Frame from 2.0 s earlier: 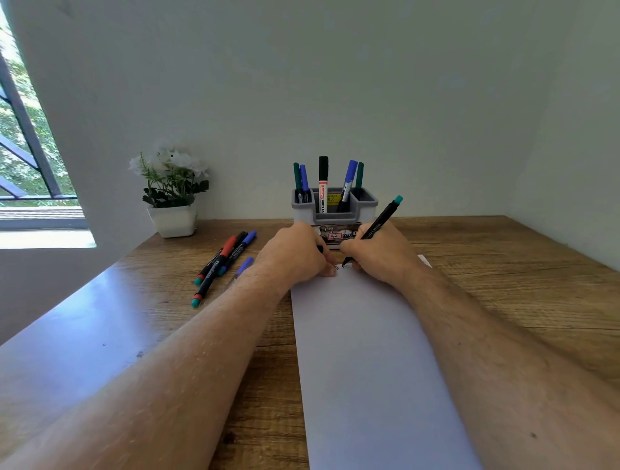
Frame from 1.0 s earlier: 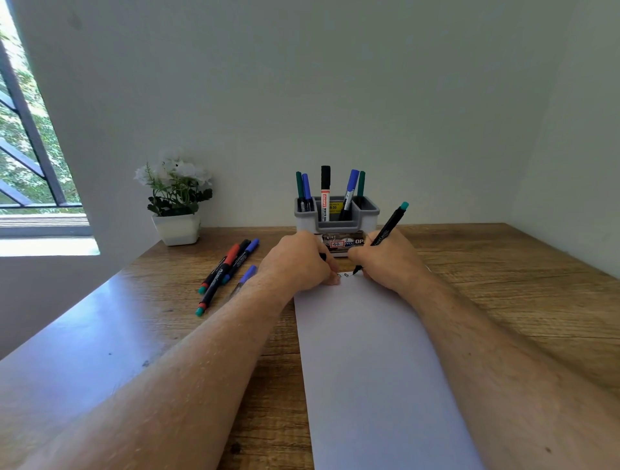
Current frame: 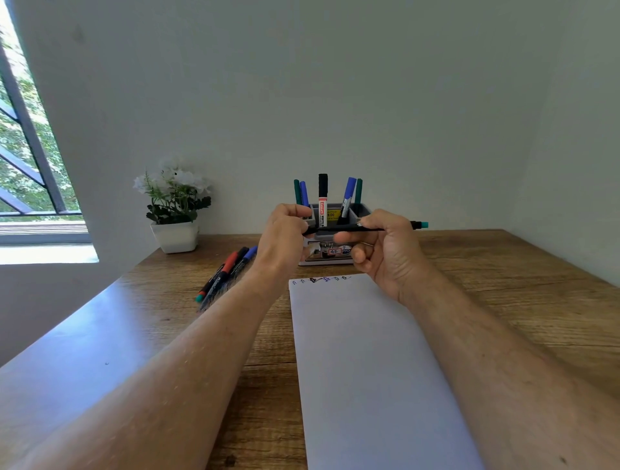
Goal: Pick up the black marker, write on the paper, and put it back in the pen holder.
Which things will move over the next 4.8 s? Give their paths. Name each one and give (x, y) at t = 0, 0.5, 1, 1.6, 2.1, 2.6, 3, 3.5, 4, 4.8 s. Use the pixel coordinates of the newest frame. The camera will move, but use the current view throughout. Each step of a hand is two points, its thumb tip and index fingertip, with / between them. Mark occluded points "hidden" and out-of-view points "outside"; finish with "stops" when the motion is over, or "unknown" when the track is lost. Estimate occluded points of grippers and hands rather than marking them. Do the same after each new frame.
black marker with teal end: (366, 227) (345, 221) (321, 230) (327, 227) (333, 222) (369, 170) (362, 187) (359, 203) stops
left hand: (297, 229)/(309, 215) (302, 209)/(289, 209) (298, 202)/(288, 198) (311, 205)/(296, 188) (330, 205)/(305, 173) (375, 154)/(365, 115) (370, 181)/(360, 144) (334, 190)/(327, 167) (377, 215)/(369, 215) (283, 259)/(261, 245)
right hand: (359, 222)/(344, 221) (344, 220)/(344, 219) (331, 235)/(328, 233) (334, 229)/(328, 228) (362, 231)/(349, 238) (351, 240)/(351, 257) (355, 245)/(356, 262) (352, 247)/(352, 266) (352, 249)/(353, 251) (343, 247)/(345, 267)

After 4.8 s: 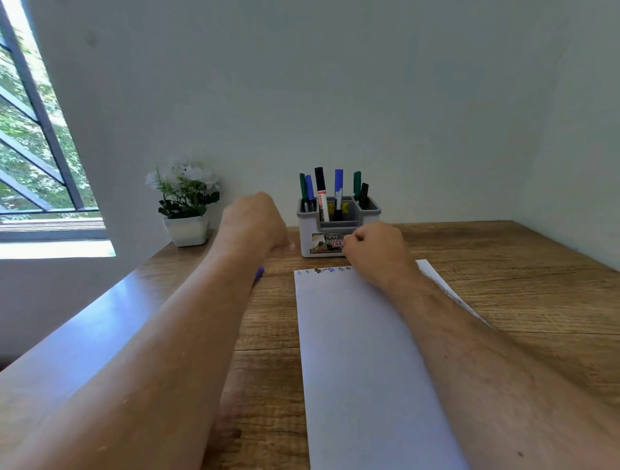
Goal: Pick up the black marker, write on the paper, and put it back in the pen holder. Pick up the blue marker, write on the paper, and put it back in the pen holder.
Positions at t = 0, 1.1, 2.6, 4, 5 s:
blue marker with teal end: (258, 276) (271, 280) (331, 220) (386, 236) (385, 236)
left hand: (289, 250)/(267, 236) (294, 237)/(272, 231) (308, 192)/(314, 201) (347, 269)/(345, 263) (343, 268)/(344, 265)
right hand: (347, 238)/(349, 258) (334, 240)/(335, 257) (332, 218)/(334, 240) (359, 247)/(359, 249) (359, 248)/(370, 255)

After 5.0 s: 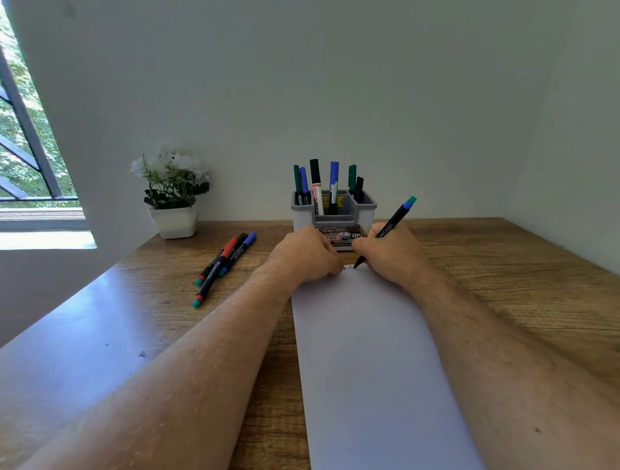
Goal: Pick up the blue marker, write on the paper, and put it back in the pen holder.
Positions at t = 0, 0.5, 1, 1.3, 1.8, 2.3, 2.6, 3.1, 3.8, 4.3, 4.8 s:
blue marker with teal end: (386, 231) (383, 232) (389, 227) (394, 213) (367, 214) (350, 211) (332, 220) (330, 218) (293, 157) (306, 177) (309, 186)
left hand: (337, 263)/(338, 260) (337, 263)/(339, 260) (344, 240)/(340, 253) (304, 217)/(329, 213) (307, 218)/(327, 212) (302, 198)/(298, 200) (293, 193)/(283, 195) (304, 196)/(293, 192) (289, 143)/(269, 124) (307, 176)/(305, 151) (290, 172)/(281, 173)
right hand: (354, 243)/(366, 250) (352, 244)/(365, 252) (358, 234)/(369, 243) (350, 222)/(356, 223) (352, 211)/(342, 212) (357, 204)/(334, 200) (330, 221)/(333, 220) (332, 215)/(334, 228) (350, 208)/(348, 208) (346, 213)/(349, 206) (345, 215)/(350, 201)

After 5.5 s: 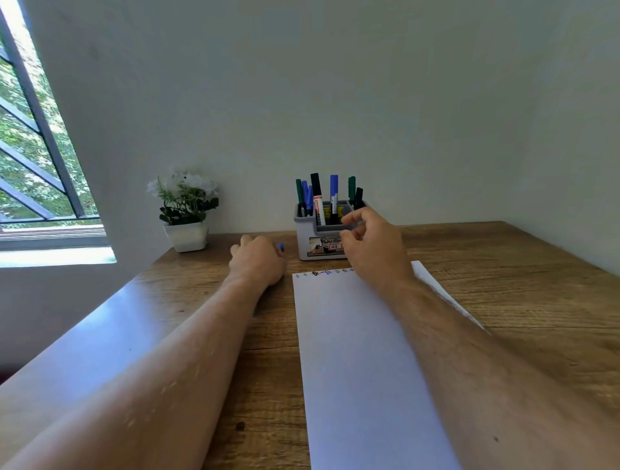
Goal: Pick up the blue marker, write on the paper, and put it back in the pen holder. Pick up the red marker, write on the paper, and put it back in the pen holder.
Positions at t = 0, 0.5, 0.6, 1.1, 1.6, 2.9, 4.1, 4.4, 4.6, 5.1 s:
red marker with teal end: hidden (276, 285) (276, 286) (272, 284) (271, 267) (323, 227) (377, 225) (400, 222) (389, 236) (383, 242)
blue marker with teal end: (281, 249) (286, 261) stops
left hand: (281, 255)/(274, 251) (289, 259)/(255, 263) (293, 261)/(259, 263) (282, 262)/(264, 260) (287, 239)/(268, 250) (313, 201)/(318, 213) (306, 215)/(320, 225) (339, 207)/(324, 251) (345, 246)/(344, 260) (346, 271)/(353, 268)
right hand: (345, 229)/(344, 220) (342, 230)/(338, 226) (341, 231)/(337, 229) (340, 233)/(335, 233) (339, 233)/(333, 233) (320, 219)/(319, 234) (379, 204)/(369, 187) (375, 211)/(371, 229) (366, 242)/(363, 247) (360, 253)/(371, 258)

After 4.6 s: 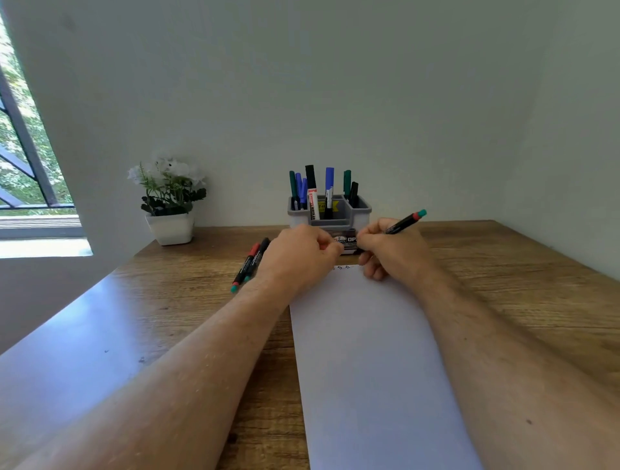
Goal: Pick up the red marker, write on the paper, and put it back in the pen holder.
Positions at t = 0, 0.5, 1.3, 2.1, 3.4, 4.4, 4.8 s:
red marker with teal end: (392, 231) (385, 234) (385, 235) (390, 232) (361, 217) (322, 224) (310, 221)
left hand: (341, 241)/(338, 255) (341, 268)/(347, 265) (342, 270)/(346, 266) (337, 258)/(351, 261) (319, 220)/(324, 214) (278, 197)/(268, 200) (289, 204)/(269, 192)
right hand: (361, 237)/(358, 242) (355, 248)/(367, 254) (355, 247)/(367, 254) (359, 243)/(371, 247) (358, 208)/(341, 216) (334, 225)/(331, 228) (328, 227)/(324, 237)

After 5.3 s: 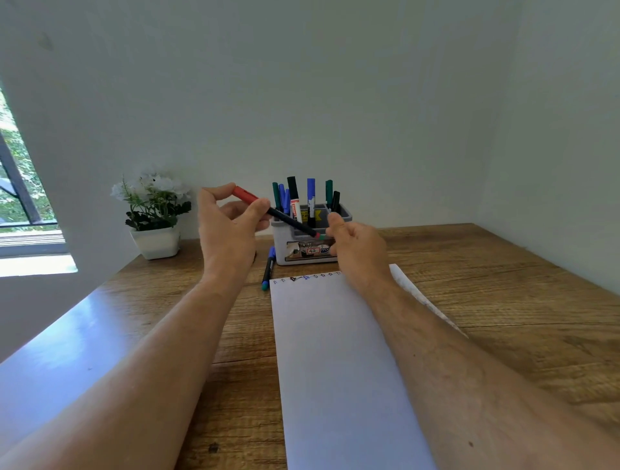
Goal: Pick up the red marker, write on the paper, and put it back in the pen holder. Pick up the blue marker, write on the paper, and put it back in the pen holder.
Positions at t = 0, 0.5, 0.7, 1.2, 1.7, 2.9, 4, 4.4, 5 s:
red marker with teal end: (281, 215) (321, 176) (328, 187) (336, 200) stops
blue marker with teal end: (268, 269) hidden hidden hidden (265, 269) (262, 211) (306, 234) (305, 231) (307, 229)
left hand: (263, 196)/(235, 185) (321, 160)/(303, 142) (334, 190)/(326, 169) (315, 181)/(311, 178) (280, 257)/(268, 255) (282, 213)/(276, 229) (292, 207)/(297, 217) (292, 208)/(295, 220) (280, 208)/(283, 215)
right hand: (333, 213)/(328, 239) (327, 210)/(330, 250) (325, 209)/(326, 247) (327, 208)/(327, 248) (323, 209)/(325, 247) (311, 216)/(314, 241) (303, 229)/(300, 234) (301, 225)/(300, 236) (304, 227)/(311, 243)

